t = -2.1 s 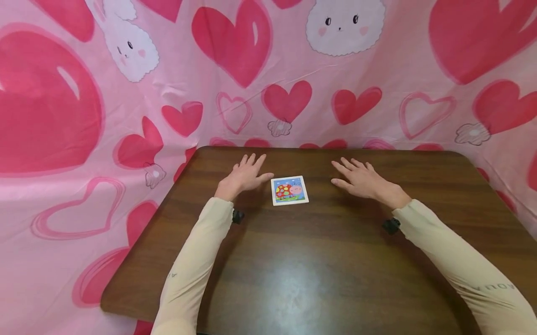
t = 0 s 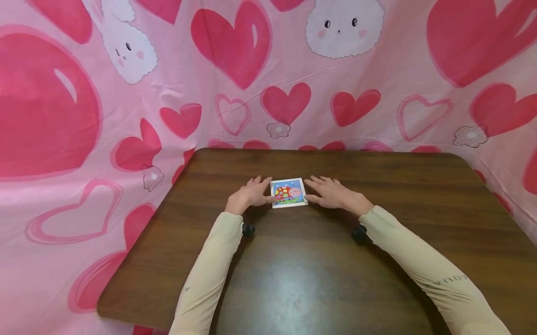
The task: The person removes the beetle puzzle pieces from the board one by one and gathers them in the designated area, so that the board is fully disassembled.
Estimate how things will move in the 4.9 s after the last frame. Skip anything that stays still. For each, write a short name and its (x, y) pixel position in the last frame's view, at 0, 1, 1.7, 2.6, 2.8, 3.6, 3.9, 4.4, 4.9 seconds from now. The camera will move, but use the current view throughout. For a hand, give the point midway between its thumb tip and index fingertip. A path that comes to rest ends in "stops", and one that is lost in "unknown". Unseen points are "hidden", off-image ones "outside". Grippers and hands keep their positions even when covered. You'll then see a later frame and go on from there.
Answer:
white beetle puzzle board: (289, 193) (289, 193) (291, 193) (298, 193) (301, 194) (309, 196) (312, 197) stops
blue puzzle piece with red-yellow tab: (279, 186) (279, 186) (282, 186) (290, 187) (293, 188) (301, 189) stops
blue puzzle piece with pink tab: (288, 185) (288, 185) (290, 185) (298, 186) (301, 187) (310, 189) stops
blue corner puzzle piece: (296, 184) (296, 184) (299, 184) (307, 186) (310, 187) (319, 188) stops
left hand: (273, 189) (274, 193) (277, 195) (285, 195) (288, 195) (296, 196) stops

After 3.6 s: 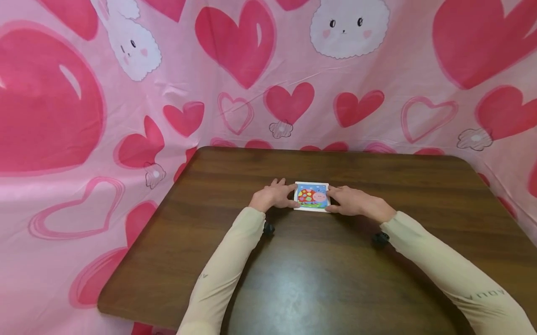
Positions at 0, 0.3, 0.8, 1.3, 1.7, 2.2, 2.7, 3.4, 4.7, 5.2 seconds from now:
right hand: (326, 203) (329, 204) (329, 205) (329, 201) (322, 192) (313, 190) (310, 190) stops

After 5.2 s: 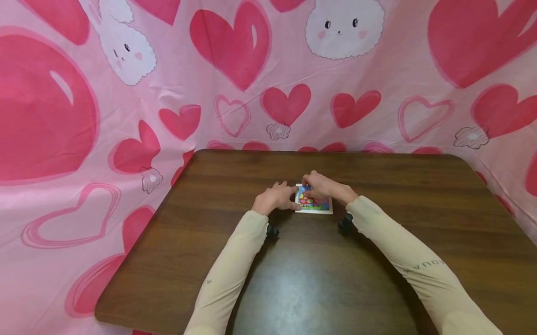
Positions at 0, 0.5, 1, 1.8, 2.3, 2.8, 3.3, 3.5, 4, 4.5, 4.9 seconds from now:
blue puzzle piece with red-yellow tab: (305, 189) (304, 188) (303, 189) (302, 187) (311, 187) (326, 185) (340, 184) (343, 185) (348, 186) (352, 189) (352, 191)
right hand: (304, 192) (304, 191) (304, 189) (301, 188) (312, 187) (329, 185) (343, 183) (347, 184) (353, 185) (357, 188) (355, 190)

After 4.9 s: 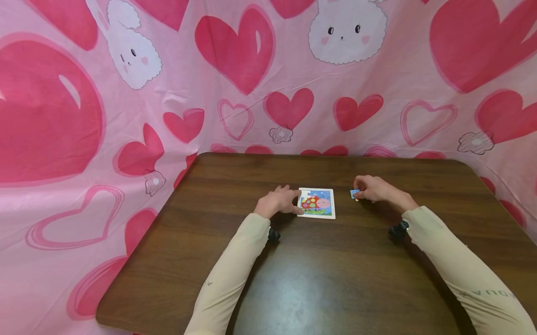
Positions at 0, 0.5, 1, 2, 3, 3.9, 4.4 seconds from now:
right hand: (357, 194) (352, 192) (336, 190) (318, 195) stops

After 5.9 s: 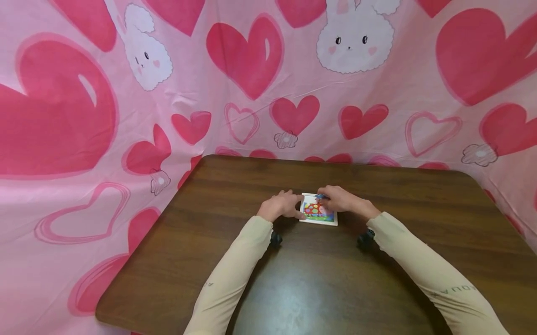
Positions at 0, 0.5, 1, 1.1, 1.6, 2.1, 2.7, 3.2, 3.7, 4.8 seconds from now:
blue puzzle piece with pink tab: (321, 197) (327, 193) (338, 195) (341, 195) (351, 197) (361, 199) (368, 199) (371, 201) (372, 202) (375, 204)
right hand: (320, 202) (326, 200) (339, 200) (342, 200) (352, 199) (363, 200) (371, 200) (374, 199) (377, 202) (373, 197)

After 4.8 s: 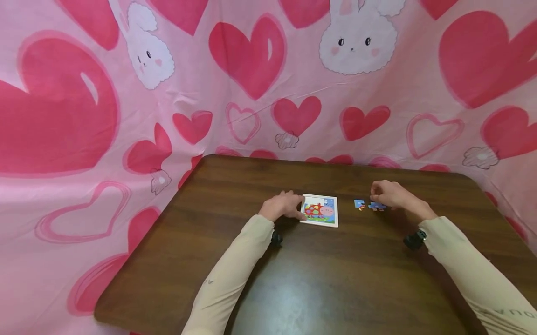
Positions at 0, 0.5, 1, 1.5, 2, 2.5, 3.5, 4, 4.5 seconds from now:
blue corner puzzle piece: (330, 203) (330, 203) (330, 203) (330, 203) (330, 203) (330, 202) (330, 200) (333, 199) (346, 201)
right hand: (374, 199) (352, 198) (341, 199) (335, 203) (332, 206) (331, 206) (332, 202) (335, 198) (349, 199)

